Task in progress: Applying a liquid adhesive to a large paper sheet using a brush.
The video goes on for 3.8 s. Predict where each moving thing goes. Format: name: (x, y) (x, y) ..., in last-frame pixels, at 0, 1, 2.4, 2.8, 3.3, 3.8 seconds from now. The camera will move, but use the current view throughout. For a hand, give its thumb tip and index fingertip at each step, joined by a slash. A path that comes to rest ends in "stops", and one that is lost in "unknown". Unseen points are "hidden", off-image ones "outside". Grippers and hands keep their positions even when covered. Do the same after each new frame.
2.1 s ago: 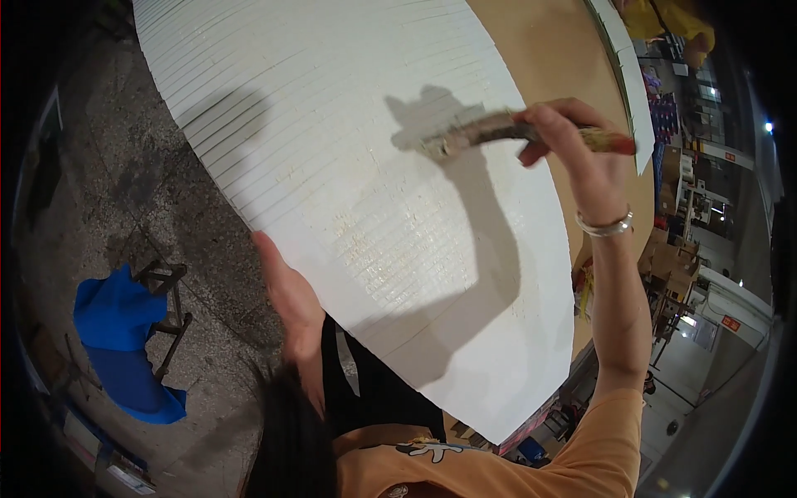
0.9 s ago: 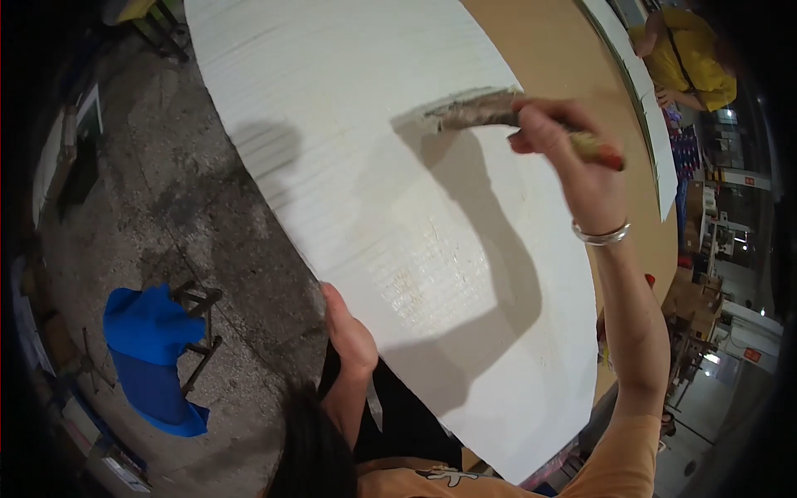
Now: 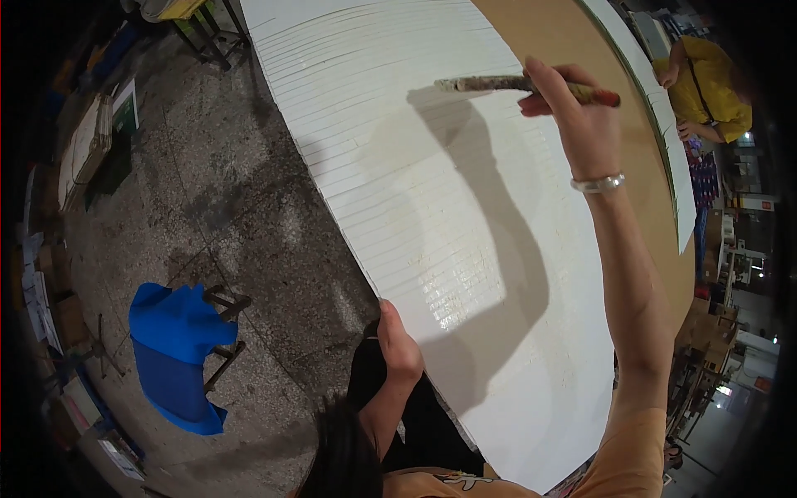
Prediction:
wide glue brush with red-tipped handle: (521, 83) (485, 218) (542, 419) (541, 427) (551, 419) (557, 416)
left hand: (384, 305)/(407, 280) (379, 289)/(401, 265) (415, 354)/(425, 324) (440, 371)/(419, 344) (443, 377)/(442, 343) (448, 374)/(445, 341)
right hand: (531, 65)/(530, 81) (490, 230)/(495, 204) (540, 424)/(548, 409) (539, 431)/(551, 415) (548, 429)/(556, 410) (561, 427)/(561, 413)

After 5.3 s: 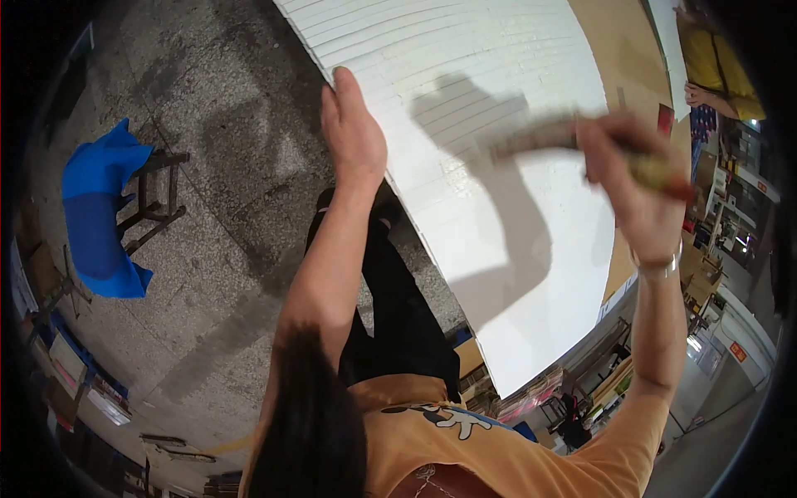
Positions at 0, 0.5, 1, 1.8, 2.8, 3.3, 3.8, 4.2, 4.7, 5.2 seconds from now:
wide glue brush with red-tipped handle: (568, 134) (550, 46) (576, 89) (587, 70) (572, 46) outside outside outside (585, 11) (597, 12)
left hand: (340, 64)/(346, 67) (353, 68)/(353, 74) (351, 71)/(354, 80) (342, 76)/(341, 87) (331, 97)/(335, 109) (337, 102)/(345, 106) (330, 113)/(330, 115) (329, 114)/(333, 108) (322, 125)/(337, 120) (321, 116)/(331, 108)
right hand: (576, 136)/(577, 138) (571, 62)/(570, 70) (569, 60)/(567, 70) (608, 62)/(599, 81) (580, 48)/(580, 35) outside outside outside outside/(594, 3) (614, 0)/(602, 7)

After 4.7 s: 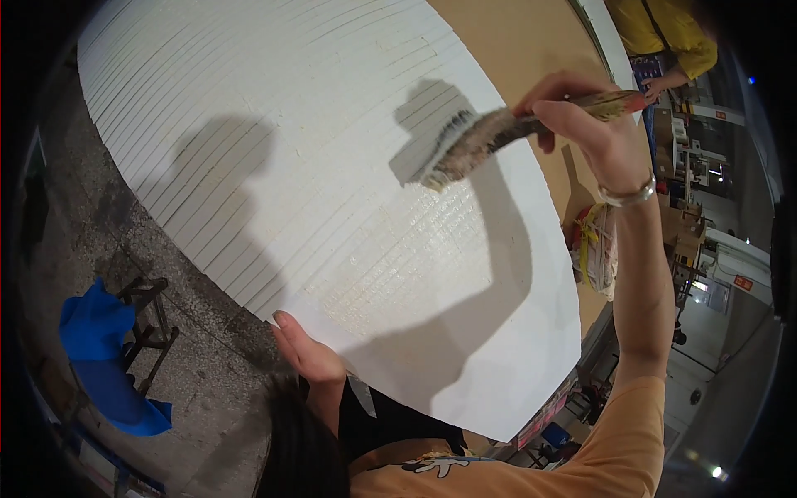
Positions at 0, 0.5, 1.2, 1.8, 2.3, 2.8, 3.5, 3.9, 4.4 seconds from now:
wide glue brush with red-tipped handle: (513, 126) (529, 119) (547, 196) (577, 179) (557, 202) (555, 232) (566, 204) (585, 280) (555, 278)
left hand: (278, 317)/(289, 291) (274, 313)/(280, 283) (266, 316)/(270, 284) (265, 310)/(265, 297) (269, 309)/(266, 279) (261, 301)/(260, 277) (250, 293)/(255, 269) (247, 291)/(252, 266) (246, 283)/(255, 255)
right hand: (539, 94)/(524, 103) (553, 94)/(536, 102) (569, 173)/(557, 178) (612, 204)/(597, 160) (557, 206)/(541, 195) (580, 230)/(566, 224) (603, 211)/(581, 202) (603, 275)/(590, 276) (573, 289)/(563, 280)

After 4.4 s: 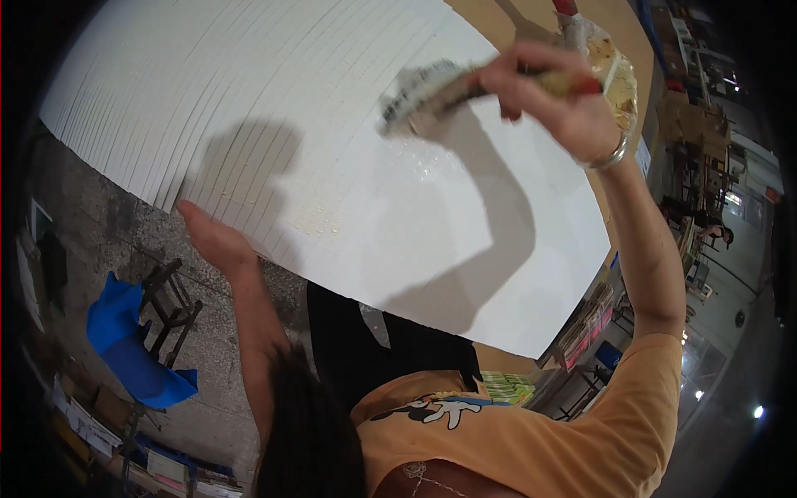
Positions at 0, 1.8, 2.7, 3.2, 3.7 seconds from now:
wide glue brush with red-tipped handle: (473, 85) (592, 313) (579, 354) (552, 380) (549, 400)
left hand: (175, 208)/(195, 188) (414, 220)/(407, 211) (526, 253)/(526, 241) (506, 298)/(505, 284) (470, 334)/(466, 315)
right hand: (501, 87)/(496, 90) (610, 335)/(598, 324) (586, 384)/(579, 364) (556, 401)/(552, 388) (553, 423)/(551, 410)

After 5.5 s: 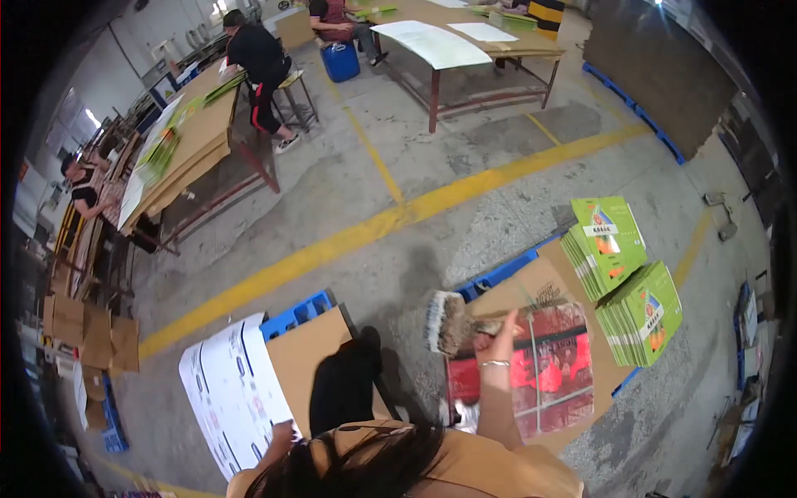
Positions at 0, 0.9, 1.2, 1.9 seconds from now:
wide glue brush with red-tipped handle: (468, 325) (432, 132) (458, 106) (479, 72)
left hand: (298, 431)/(294, 429) (319, 252)/(318, 254) (347, 181)/(347, 188) (386, 121)/(384, 127)
right hand: (518, 310)/(496, 314) (466, 114)/(453, 125) (487, 93)/(471, 103) (499, 59)/(485, 67)

